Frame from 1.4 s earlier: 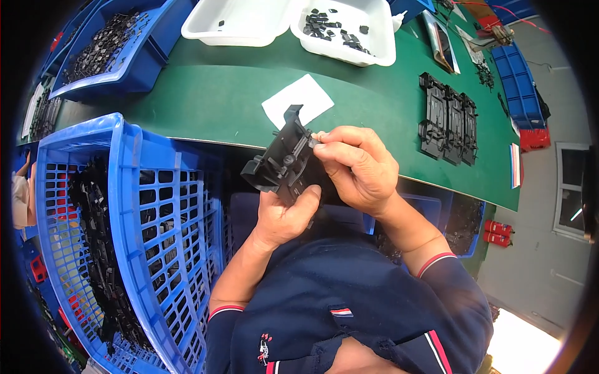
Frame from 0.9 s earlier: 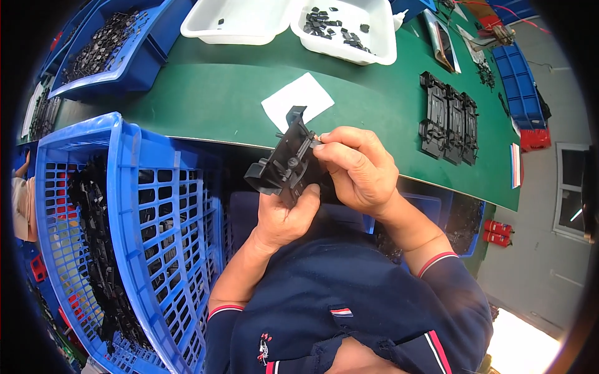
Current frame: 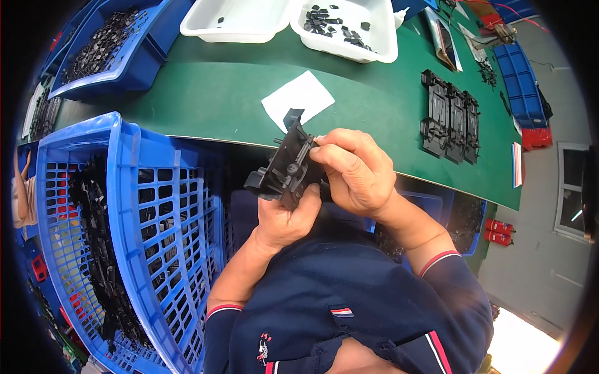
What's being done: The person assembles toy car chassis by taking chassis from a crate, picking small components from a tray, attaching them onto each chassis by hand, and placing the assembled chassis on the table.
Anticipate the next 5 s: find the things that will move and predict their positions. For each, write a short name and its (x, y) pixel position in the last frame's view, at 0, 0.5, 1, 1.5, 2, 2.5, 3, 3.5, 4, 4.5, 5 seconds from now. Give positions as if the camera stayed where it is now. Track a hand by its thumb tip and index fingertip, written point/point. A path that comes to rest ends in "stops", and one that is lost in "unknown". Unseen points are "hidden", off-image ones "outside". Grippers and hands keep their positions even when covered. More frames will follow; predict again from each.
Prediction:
black toy car chassis: (292, 168) (285, 172) (285, 174) (282, 175) (286, 174) (287, 176) (277, 169) (254, 176) (241, 186) (261, 158) (265, 156)
small black plastic component: (314, 144) (304, 151) (308, 154) (308, 156) (308, 155) (306, 153) hidden hidden hidden hidden hidden
left hand: (314, 190)/(309, 156) (307, 191)/(303, 146) (311, 194)/(311, 163) (313, 192)/(313, 166) (314, 192)/(316, 169) (310, 188)/(316, 162) (300, 183)/(296, 139) (273, 191)/(271, 144) (259, 200)/(254, 155) (272, 169)/(276, 125) (277, 164)/(280, 123)
right hand: (321, 155)/(319, 149) (322, 165)/(333, 145) (316, 153)/(313, 166) (316, 151)/(315, 168) (317, 150)/(318, 168) (314, 151)/(313, 165) (320, 116)/(316, 142) (244, 13)/(243, 11) (238, 9)/(238, 10) (323, 79)/(322, 80) (316, 82)/(319, 83)

